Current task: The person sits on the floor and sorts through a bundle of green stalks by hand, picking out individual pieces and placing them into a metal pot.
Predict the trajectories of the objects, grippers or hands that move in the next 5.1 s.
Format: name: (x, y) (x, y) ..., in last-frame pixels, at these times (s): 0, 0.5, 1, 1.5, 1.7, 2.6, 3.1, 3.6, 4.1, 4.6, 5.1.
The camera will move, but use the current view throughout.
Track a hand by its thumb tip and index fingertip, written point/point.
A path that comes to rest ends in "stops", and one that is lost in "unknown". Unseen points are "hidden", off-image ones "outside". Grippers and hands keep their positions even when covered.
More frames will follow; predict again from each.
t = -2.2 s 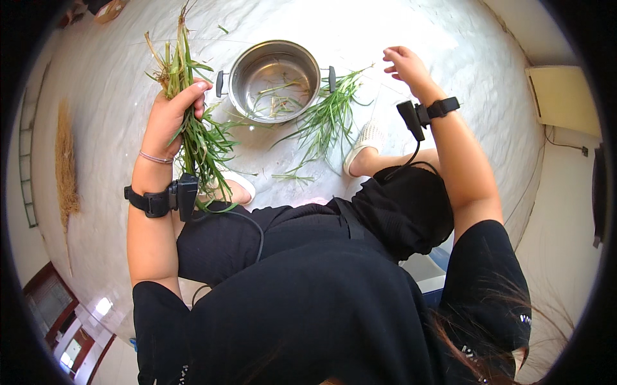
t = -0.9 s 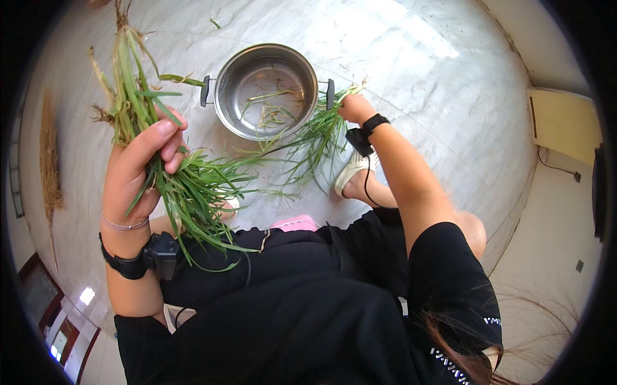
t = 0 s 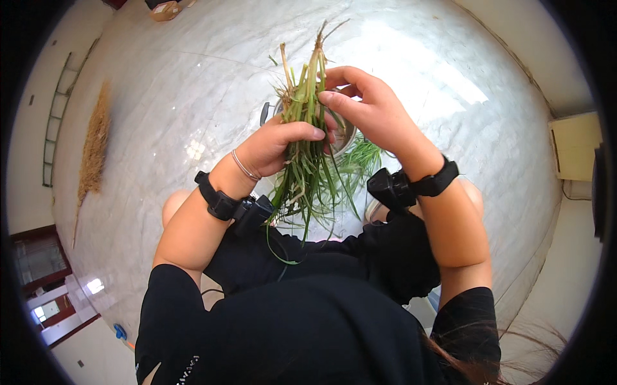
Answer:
bundle of green stalks: (303, 135) (293, 135) (290, 142) (286, 140) (285, 140) (279, 136) (287, 141) (289, 142) (285, 142) (275, 134) (287, 142)
leafy green stalk with roots: (315, 72) (314, 87) (314, 93) (317, 96) (317, 96) (307, 89) (313, 102) (328, 101) (316, 96) (323, 97) (332, 98)
left hand: (319, 131)/(330, 125) (312, 122)/(320, 114) (309, 131)/(315, 137) (309, 128)/(310, 134) (308, 125)/(307, 131) (302, 122)/(298, 128) (310, 130)/(304, 135) (312, 132)/(307, 137) (308, 128)/(305, 132) (292, 111)/(294, 111) (306, 127)/(305, 118)
right hand: (325, 97)/(324, 85) (323, 102)/(325, 100) (326, 87)/(316, 85) (339, 81)/(337, 79) (341, 78)/(340, 78) (375, 59)/(370, 59) (327, 90)/(327, 79) (371, 53)/(375, 57) (327, 91)/(321, 93) (344, 77)/(339, 83) (356, 71)/(349, 75)

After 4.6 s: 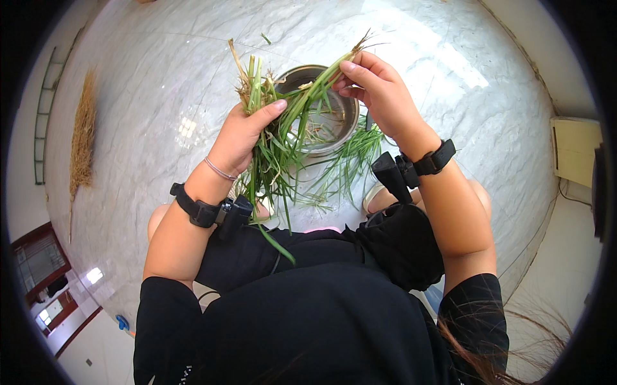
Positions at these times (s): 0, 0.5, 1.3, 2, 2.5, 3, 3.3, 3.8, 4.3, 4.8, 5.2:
bundle of green stalks: (264, 130) (277, 139) (262, 130) (268, 134) (287, 140) (290, 144) (289, 138) (266, 140) (287, 134) (282, 149) (285, 132)
leafy green stalk with roots: (320, 87) (330, 89) (374, 80) (331, 119) (320, 128) (331, 120) (331, 115) (392, 80) (326, 97) (321, 115) (317, 95)
left hand: (283, 104)/(286, 102) (299, 123)/(299, 110) (282, 110)/(282, 120) (295, 115)/(293, 111) (318, 127)/(311, 127) (319, 134)/(312, 132) (318, 130)/(311, 127) (287, 132)/(286, 128) (319, 117)/(319, 119) (303, 139)/(299, 142) (309, 115)/(317, 107)
right hand: (346, 64)/(339, 71) (360, 58)/(352, 62) (437, 37)/(426, 35) (342, 94)/(341, 98) (326, 111)/(328, 116) (358, 108)/(356, 104) (366, 97)/(363, 93) (404, 56)/(403, 58) (343, 73)/(340, 91) (431, 44)/(427, 45) (324, 76)/(310, 85)

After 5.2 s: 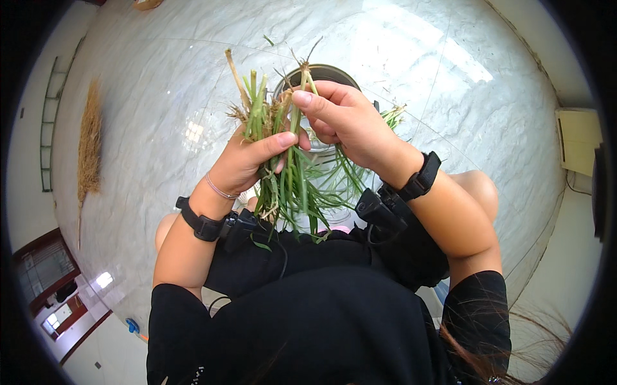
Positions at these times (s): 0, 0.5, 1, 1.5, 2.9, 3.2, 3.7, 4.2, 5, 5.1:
bundle of green stalks: (270, 149) (263, 139) (267, 138) (222, 149) (274, 161) (287, 144) (271, 129) (271, 143) (263, 146) (263, 147)
leafy green stalk with roots: (299, 111) (354, 117) (352, 123) (407, 138) hidden hidden hidden hidden hidden hidden
dry brown stalk piece: hidden hidden hidden hidden (297, 120) (313, 104) (343, 86) hidden hidden hidden
left hand: (291, 132)/(301, 121) (286, 123)/(289, 121) (292, 123)/(291, 121) (238, 126)/(237, 128) (287, 155)/(303, 142) (307, 136)/(324, 125) (284, 108)/(296, 110) (291, 126)/(300, 126) (289, 129)/(289, 127) (289, 129)/(289, 127)
right hand: (302, 93)/(291, 101) (348, 61)/(350, 85) (343, 68)/(338, 86) (427, 88)/(422, 99) (327, 147)/(324, 134) (319, 117)/(315, 116) (353, 73)/(345, 75) (329, 101)/(325, 88) (324, 110)/(326, 107) (326, 109)/(327, 105)

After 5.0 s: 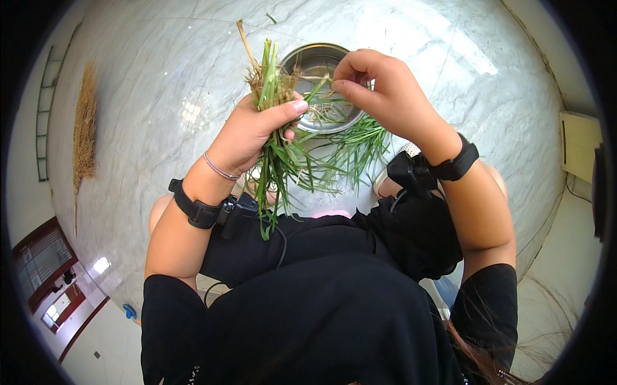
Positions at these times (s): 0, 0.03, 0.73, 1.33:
small green shoot: (316, 89) (317, 89) (313, 88) (370, 70)
right hand: (341, 85)/(342, 82) (343, 84)/(344, 81) (337, 86)/(337, 78) (390, 35)/(376, 40)

